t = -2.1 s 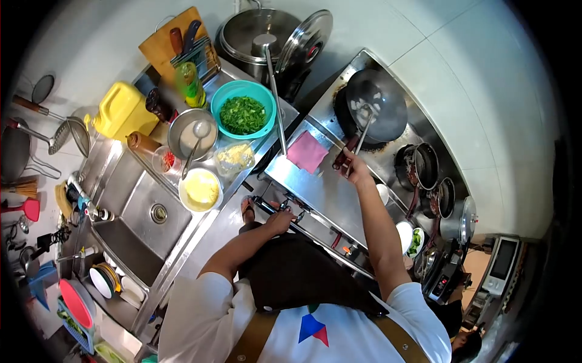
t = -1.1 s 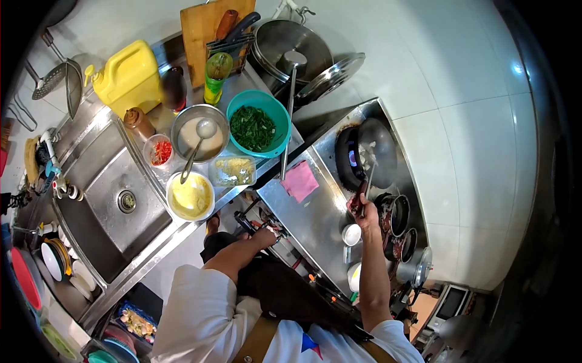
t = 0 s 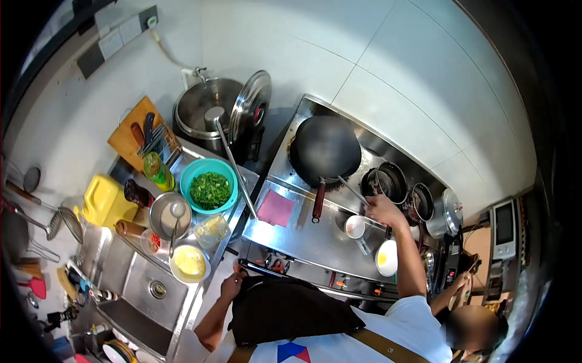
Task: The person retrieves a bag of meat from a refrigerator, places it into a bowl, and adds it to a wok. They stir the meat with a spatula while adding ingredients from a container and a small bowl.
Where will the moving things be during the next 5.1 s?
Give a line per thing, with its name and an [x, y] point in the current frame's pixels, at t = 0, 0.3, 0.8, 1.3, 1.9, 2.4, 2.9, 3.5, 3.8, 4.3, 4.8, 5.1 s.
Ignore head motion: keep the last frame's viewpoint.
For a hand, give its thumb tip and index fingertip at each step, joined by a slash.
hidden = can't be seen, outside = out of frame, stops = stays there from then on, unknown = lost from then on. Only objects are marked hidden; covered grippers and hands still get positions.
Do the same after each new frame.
metal spatula: [353, 191] [341, 169] [340, 177] [348, 164] [348, 170] [340, 170] [347, 178] [351, 176] [347, 178] [347, 171] [338, 185] [338, 177]
left hand: [242, 280]/[240, 274] [234, 295]/[231, 290] [238, 287]/[235, 284] [240, 284]/[238, 280] [236, 288]/[235, 286] [235, 287]/[235, 285] [234, 289]/[234, 290] [234, 286]/[235, 285] [233, 291]/[232, 292] [239, 285]/[238, 284] [259, 206]/[251, 197] [259, 203]/[243, 189]
right hand: [366, 206]/[365, 205] [351, 191]/[352, 188] [353, 202]/[353, 200] [354, 190]/[356, 188] [356, 197]/[357, 195] [352, 193]/[352, 190] [360, 203]/[360, 199] [361, 201]/[362, 199] [359, 203]/[359, 200] [355, 201]/[355, 198] [347, 210]/[347, 205] [346, 207]/[346, 202]

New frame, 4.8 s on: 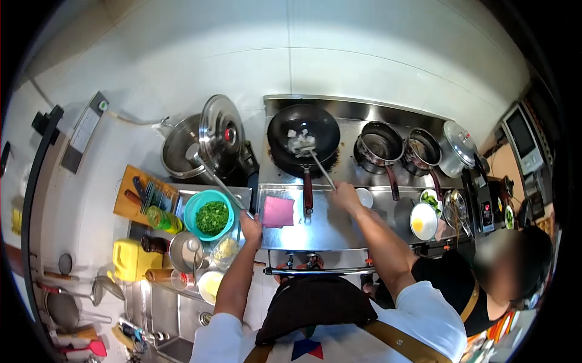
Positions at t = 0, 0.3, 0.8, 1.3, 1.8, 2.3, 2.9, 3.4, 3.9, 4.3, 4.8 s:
long-handled steel ladle: [223, 187] [223, 184] [197, 167] [200, 168] [170, 176] [179, 150] [337, 156] [356, 151] [357, 148] [345, 141] [193, 166]
left hand: [256, 216]/[246, 211] [256, 214]/[238, 207] [209, 178]/[211, 178] [196, 173]/[194, 175] [161, 194]/[166, 195] [159, 187]/[171, 185] [321, 178]/[332, 183] [359, 178]/[356, 180] [352, 188]/[348, 183] [334, 194]/[334, 175] [220, 194]/[217, 193]
right hand: [334, 190]/[334, 185] [334, 187]/[334, 182] [329, 197]/[332, 184] [334, 203]/[340, 192] [345, 205]/[352, 196] [343, 204]/[349, 197] [332, 207]/[335, 200] [325, 208]/[325, 202] [322, 206]/[320, 203] [316, 202]/[319, 194] [351, 184]/[349, 179]

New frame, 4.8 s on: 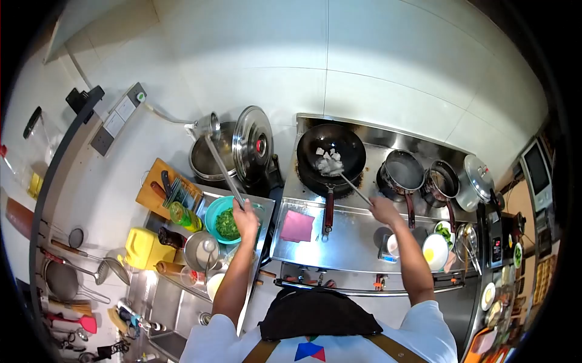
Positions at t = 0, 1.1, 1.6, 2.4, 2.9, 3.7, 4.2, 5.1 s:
metal spatula: [355, 188] [350, 186] [346, 181] [347, 177] [331, 186] [341, 191] stops
long-handled steel ladle: [223, 170] [242, 192] [244, 197] stops
clear tub of chopped red chili: [190, 276] [190, 276] [190, 276] [190, 276] [191, 277] [250, 253] [295, 241] [307, 208]
small metal spoon: hidden hidden hidden hidden hidden hidden [304, 233] [320, 202]
left hand: [247, 200]/[244, 199] [272, 236]/[265, 227] [285, 249]/[280, 237] [274, 277]/[273, 272] [189, 281]/[192, 282] [244, 261]/[238, 262] [286, 244]/[280, 244] [299, 211]/[294, 211]
right hand: [372, 207]/[370, 202] [369, 207]/[371, 205] [359, 201]/[360, 197] [357, 203]/[361, 201] [347, 204]/[348, 191] [266, 247]/[270, 233] [311, 238]/[311, 234] [335, 197]/[333, 199]

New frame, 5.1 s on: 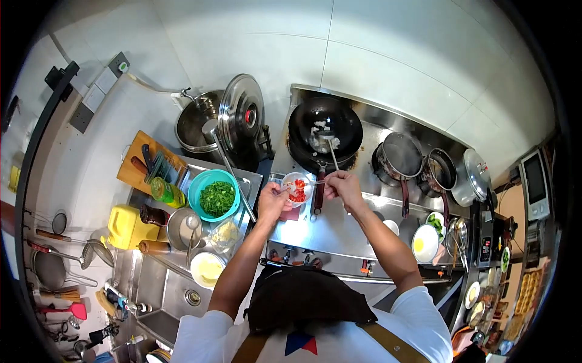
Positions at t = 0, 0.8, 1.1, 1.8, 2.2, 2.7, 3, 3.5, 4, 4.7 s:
metal spatula: [335, 161] [335, 161] [335, 161] [336, 164] [348, 166] [336, 153] [348, 161] [342, 161] [344, 163] [336, 145]
clear tub of chopped red chili: [296, 189] [289, 195] [282, 195] [161, 248] [173, 264] [175, 256] stops
small metal spoon: [311, 183] [322, 131] [320, 138] hidden hidden hidden hidden hidden hidden hidden
left hand: [287, 191]/[282, 191] [282, 196]/[276, 198] [274, 198]/[267, 200] [156, 260]/[156, 261] [166, 269]/[168, 270] [167, 265]/[173, 266] [149, 276]/[148, 276] [195, 245]/[188, 239] [233, 241]/[225, 233] [248, 245]/[243, 237]
right hand: [328, 179]/[326, 181] [329, 136]/[330, 129] [332, 138]/[329, 139] [339, 191]/[343, 174] [372, 186]/[373, 185] [349, 170]/[350, 165] [368, 179]/[366, 174] [355, 183]/[355, 177] [358, 186]/[358, 181] [346, 167]/[348, 162]

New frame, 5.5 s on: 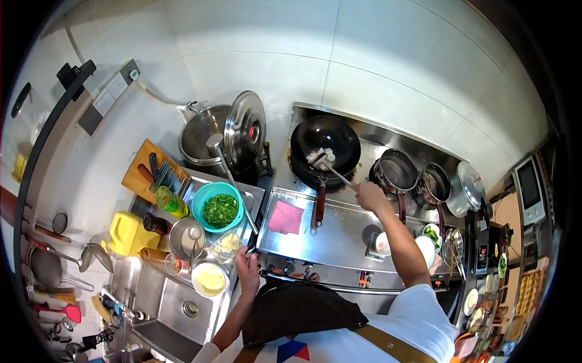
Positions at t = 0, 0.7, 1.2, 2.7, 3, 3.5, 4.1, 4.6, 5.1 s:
metal spatula: [339, 176] [340, 173] [343, 173] [335, 164] [335, 161] [330, 165] [336, 175] [335, 179] [329, 196]
left hand: [254, 256]/[248, 248] [262, 254]/[256, 246] [261, 253]/[256, 245] [261, 254]/[256, 246] [260, 254]/[256, 247] [258, 254]/[254, 246] [262, 250]/[258, 242] [263, 253]/[259, 243] [287, 263]/[285, 251]
right hand: [358, 195]/[354, 187] [351, 191]/[351, 188] [359, 208]/[357, 203] [340, 183]/[342, 179] [339, 181]/[341, 178] [338, 186]/[339, 180] [343, 199]/[343, 191] [338, 205]/[337, 206] [328, 233]/[332, 224]

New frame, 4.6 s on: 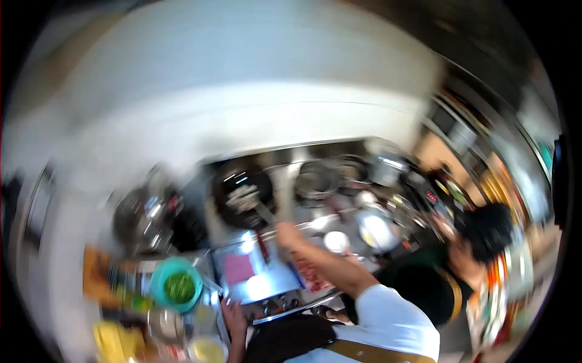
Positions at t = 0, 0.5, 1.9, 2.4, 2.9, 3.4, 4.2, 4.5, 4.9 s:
metal spatula: [265, 212] [266, 229] stops
left hand: [237, 304]/[229, 298] [262, 302]/[255, 294] unknown
right hand: [278, 233]/[278, 235] [282, 260]/[282, 252] outside outside outside outside outside outside [326, 350]/[323, 344]

